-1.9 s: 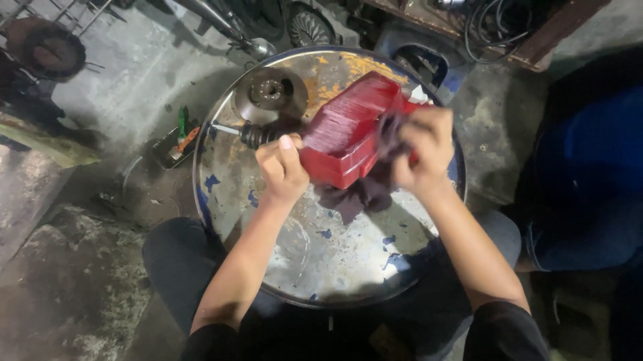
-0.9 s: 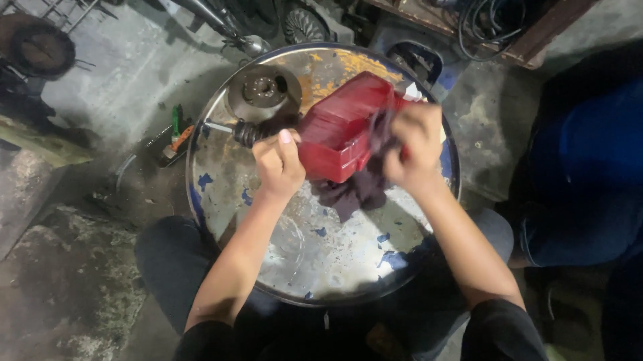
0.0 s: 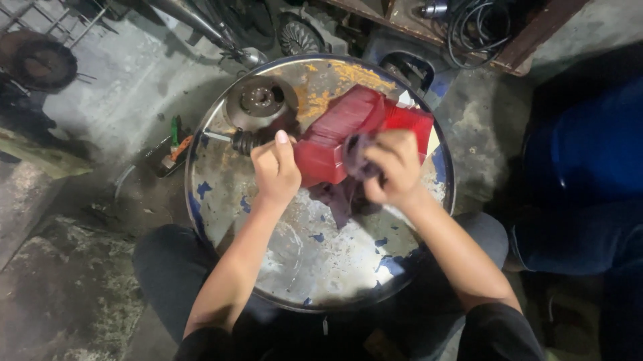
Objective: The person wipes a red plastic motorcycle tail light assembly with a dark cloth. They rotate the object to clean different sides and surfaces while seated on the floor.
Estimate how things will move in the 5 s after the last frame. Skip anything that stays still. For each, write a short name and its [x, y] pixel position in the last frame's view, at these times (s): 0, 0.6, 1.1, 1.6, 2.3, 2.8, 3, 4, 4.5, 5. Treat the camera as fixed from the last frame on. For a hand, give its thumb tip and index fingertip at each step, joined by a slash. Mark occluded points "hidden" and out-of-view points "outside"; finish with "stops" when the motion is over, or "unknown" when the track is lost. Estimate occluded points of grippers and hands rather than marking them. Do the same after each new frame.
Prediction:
red plastic tail light housing: [338, 135] [333, 132] [339, 126] [339, 127] [329, 123] [331, 125] [329, 124] [320, 122] [317, 121] [311, 117]
dark purple cloth: [350, 180] [354, 180] [354, 183] [349, 182] [357, 180] [353, 175] [356, 176] [354, 167] [355, 173] [355, 173]
left hand: [277, 135]/[300, 153] [267, 126]/[293, 156] [317, 135]/[316, 162] [308, 135]/[326, 149] [268, 113]/[297, 140] [275, 122]/[302, 149] [273, 120]/[303, 144] [265, 110]/[293, 133] [251, 109]/[280, 111] [249, 114]/[254, 103]
right hand: [364, 169]/[363, 148] [382, 129]/[372, 116] [379, 137]/[370, 123] [358, 162]/[353, 159] [381, 126]/[377, 118] [369, 150]/[369, 142] [369, 143]/[369, 129] [377, 127]/[351, 111] [385, 125]/[362, 111] [384, 127]/[366, 107]

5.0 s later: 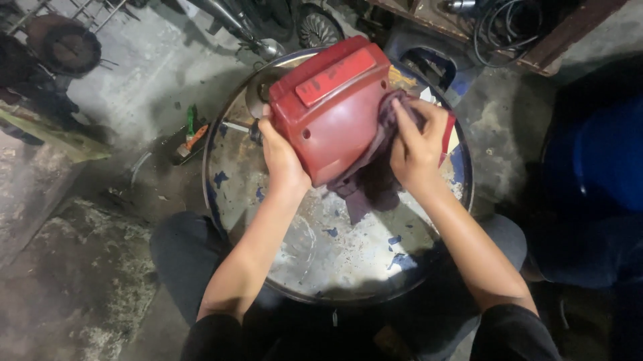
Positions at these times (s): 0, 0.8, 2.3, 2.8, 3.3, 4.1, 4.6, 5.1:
red plastic tail light housing: [330, 110] [315, 100] [312, 97] [313, 96] [311, 96] [317, 100] [319, 98] [348, 109]
dark purple cloth: [372, 168] [352, 160] [342, 170] [337, 173] [347, 174] [359, 175] [364, 179] [374, 176]
left hand: [268, 104]/[272, 94] [262, 104]/[285, 108] [249, 100]/[279, 97] [246, 107]/[276, 98] [256, 121]/[272, 111] [257, 116]/[276, 108] [255, 115]/[281, 107] [288, 117]/[310, 141]
right hand: [404, 122]/[387, 101] [358, 159]/[339, 147] [343, 172]/[345, 163] [343, 173]/[344, 165] [352, 166]/[354, 154] [373, 151]/[373, 143] [385, 140]/[387, 133] [399, 133]/[408, 116]

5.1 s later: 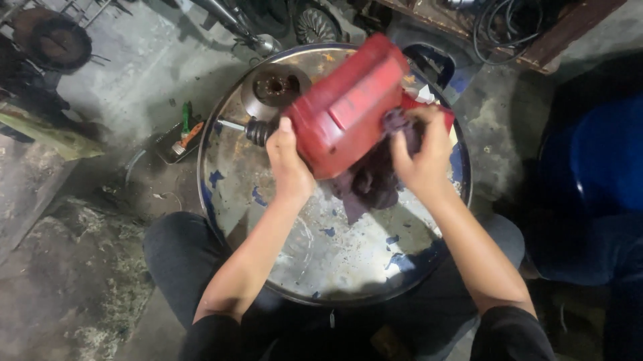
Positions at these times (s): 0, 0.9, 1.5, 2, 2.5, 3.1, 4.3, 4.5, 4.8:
red plastic tail light housing: [345, 106] [372, 125] [372, 122] [375, 123] [377, 128] [379, 131] [380, 132] [377, 128] [385, 133]
dark purple cloth: [372, 174] [375, 182] [381, 178] [383, 180] [385, 183] [372, 189] [362, 195] [376, 185] [363, 198]
left hand: [283, 115]/[307, 139] [312, 134]/[325, 162] [313, 133]/[324, 164] [320, 138]/[325, 167] [317, 142]/[323, 172] [319, 142]/[326, 173] [325, 144]/[327, 172] stops
right hand: [397, 130]/[406, 113] [409, 136]/[402, 135] [405, 121]/[409, 115] [412, 122]/[414, 116] [415, 132]/[417, 126] [400, 157]/[397, 158] [374, 190]/[384, 183] [404, 144]/[407, 139] [370, 198]/[373, 180]

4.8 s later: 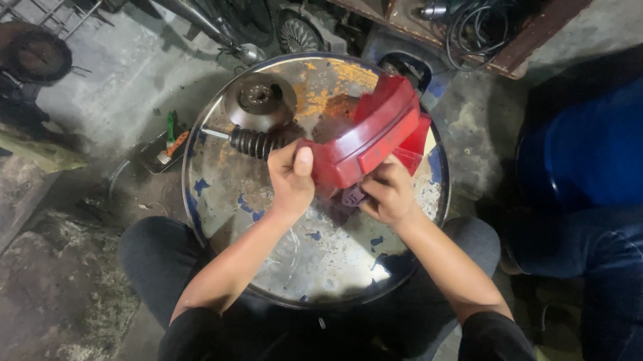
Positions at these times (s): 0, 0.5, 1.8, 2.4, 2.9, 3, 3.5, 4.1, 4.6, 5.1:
red plastic tail light housing: [366, 136] [363, 134] [351, 127] [351, 128] [353, 128] [351, 127] [354, 130] [344, 120] [341, 133] [333, 141]
dark purple cloth: [348, 201] [349, 196] [361, 182] [349, 193] [351, 191] [359, 186] [363, 185] [351, 185] [364, 189] [348, 191]
left hand: [306, 145]/[311, 175] [304, 143]/[308, 173] [292, 135]/[304, 167] [282, 134]/[304, 169] [283, 141]/[301, 174] [285, 138]/[300, 173] [310, 146]/[304, 177] [327, 158]/[310, 174] [322, 169]/[295, 175] [265, 139]/[270, 173]
right hand: [355, 201]/[357, 183] [356, 190]/[365, 178] [385, 134]/[388, 130] [366, 162]/[375, 154] [376, 159]/[385, 164] [388, 128]/[393, 121] [385, 143]/[390, 134] [368, 166]/[367, 159] [384, 136]/[389, 136] [362, 169]/[366, 165]

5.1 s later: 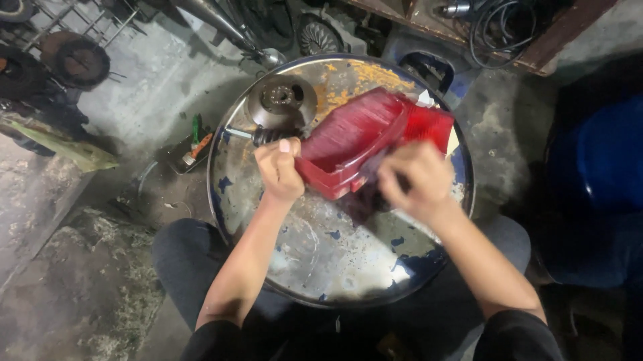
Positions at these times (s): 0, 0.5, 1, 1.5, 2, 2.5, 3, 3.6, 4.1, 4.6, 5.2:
red plastic tail light housing: [352, 140] [349, 145] [350, 148] [345, 140] [358, 137] [365, 137] [374, 125] [366, 125] [363, 140] [357, 139] [356, 138]
dark purple cloth: [366, 191] [371, 187] [377, 186] [377, 183] [382, 187] [384, 183] [378, 189] [383, 187] [387, 185] [378, 186] [381, 184]
left hand: [285, 139]/[289, 171] [279, 137]/[282, 171] [283, 127]/[288, 165] [282, 125]/[296, 141] [290, 128]/[316, 145] [298, 131]/[323, 153] [340, 150]/[349, 169] [367, 171]/[339, 172] [287, 144]/[314, 158] [278, 130]/[299, 141] [289, 123]/[304, 143]
right hand: [381, 169]/[384, 164] [389, 161]/[391, 152] [405, 150]/[404, 145] [407, 141]/[409, 137] [422, 131]/[429, 126] [423, 126]/[427, 123] [402, 156]/[406, 150] [403, 158]/[402, 154] [406, 150]/[409, 147] [398, 153]/[398, 150] [410, 130]/[409, 127]

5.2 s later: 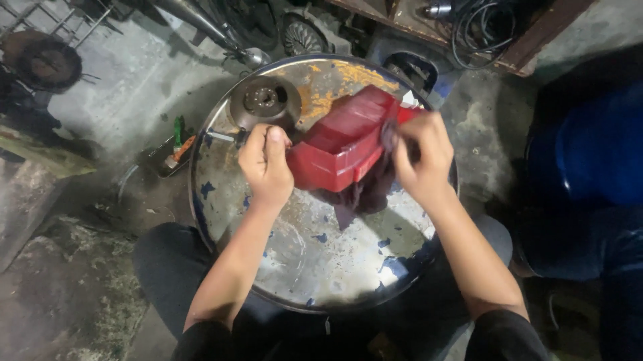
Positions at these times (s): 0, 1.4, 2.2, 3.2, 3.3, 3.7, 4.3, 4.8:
red plastic tail light housing: [342, 139] [362, 154] [363, 155] [335, 129] [336, 133] [346, 154] [344, 117] [345, 122]
dark purple cloth: [368, 185] [389, 189] [395, 176] [376, 171] [377, 173] [372, 183] [346, 180] [345, 183]
left hand: [274, 126]/[289, 145] [337, 159]/[333, 119] [338, 147]/[352, 155] [288, 162]/[297, 164] [292, 168]/[301, 163] [297, 151]/[301, 169] [307, 139]/[316, 159] [294, 139]/[313, 154]
right hand: [395, 131]/[394, 128] [429, 122]/[426, 117] [430, 109]/[428, 109] [411, 106]/[405, 110] [413, 107]/[406, 110] [412, 104]/[409, 107] [349, 178]/[352, 169] [349, 168]/[354, 161]

